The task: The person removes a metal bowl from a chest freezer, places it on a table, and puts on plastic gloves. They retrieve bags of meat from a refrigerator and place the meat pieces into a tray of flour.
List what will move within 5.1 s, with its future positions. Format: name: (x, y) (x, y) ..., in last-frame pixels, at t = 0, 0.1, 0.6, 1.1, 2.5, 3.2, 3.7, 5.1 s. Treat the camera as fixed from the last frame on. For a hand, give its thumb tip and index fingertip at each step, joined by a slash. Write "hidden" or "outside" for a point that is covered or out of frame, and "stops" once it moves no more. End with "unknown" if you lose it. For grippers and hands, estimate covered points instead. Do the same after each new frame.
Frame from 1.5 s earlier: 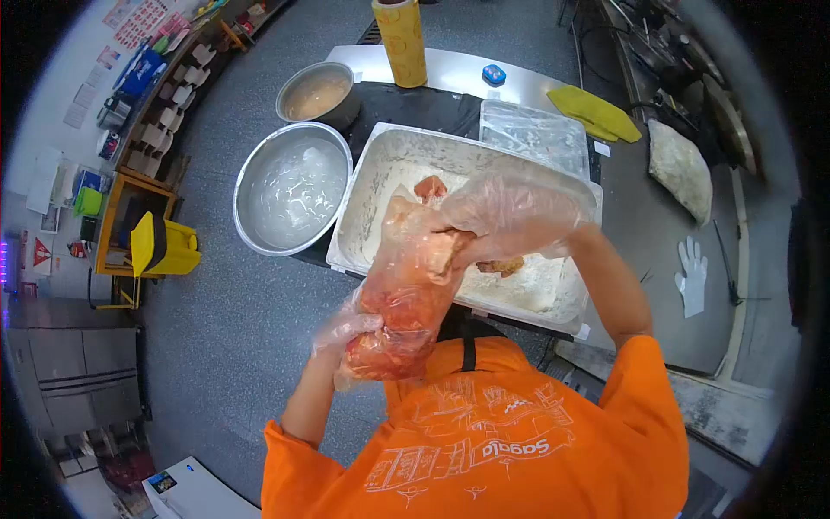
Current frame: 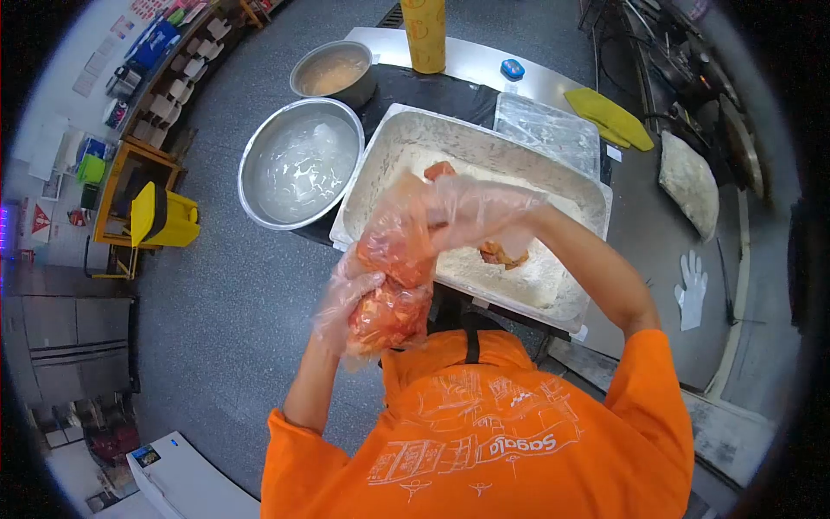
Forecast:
clear plastic bag of raw meat: (393, 270) (398, 275) (414, 269) (422, 266) (404, 266) (412, 259) (422, 255) (411, 377)
raw meat piece: hidden hidden hidden hidden hidden (453, 225) (454, 231) (437, 212)
left hand: (389, 273)/(385, 231) (398, 272)/(387, 233) (420, 259)/(409, 214) (423, 265)/(408, 218) (381, 243)/(387, 224) (395, 219)/(399, 213) (394, 216)/(401, 213) (379, 381)/(380, 379)
right hand: (429, 249)/(424, 232) (435, 255)/(434, 236) (438, 233)/(421, 227) (452, 242)/(451, 236) (425, 234)/(410, 218) (460, 223)/(448, 202) (463, 220)/(460, 201) (436, 390)/(453, 368)

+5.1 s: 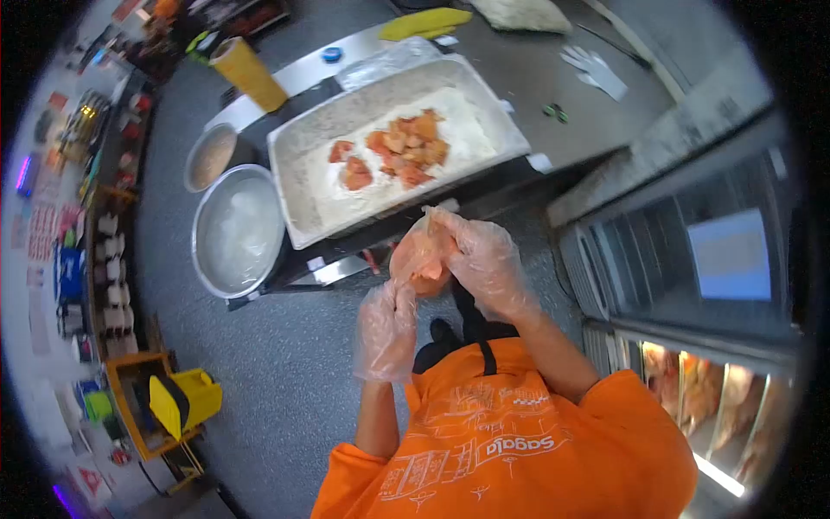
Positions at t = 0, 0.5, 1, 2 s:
clear plastic bag of raw meat: (423, 254) (585, 371) (690, 456) hidden
left hand: (404, 285)/(407, 290) (622, 433)/(606, 423) (717, 451)/(717, 445) (441, 416)/(430, 411)
right hand: (449, 243)/(441, 211) (588, 368)/(568, 351) (660, 470)/(660, 454) (681, 387)/(674, 385)

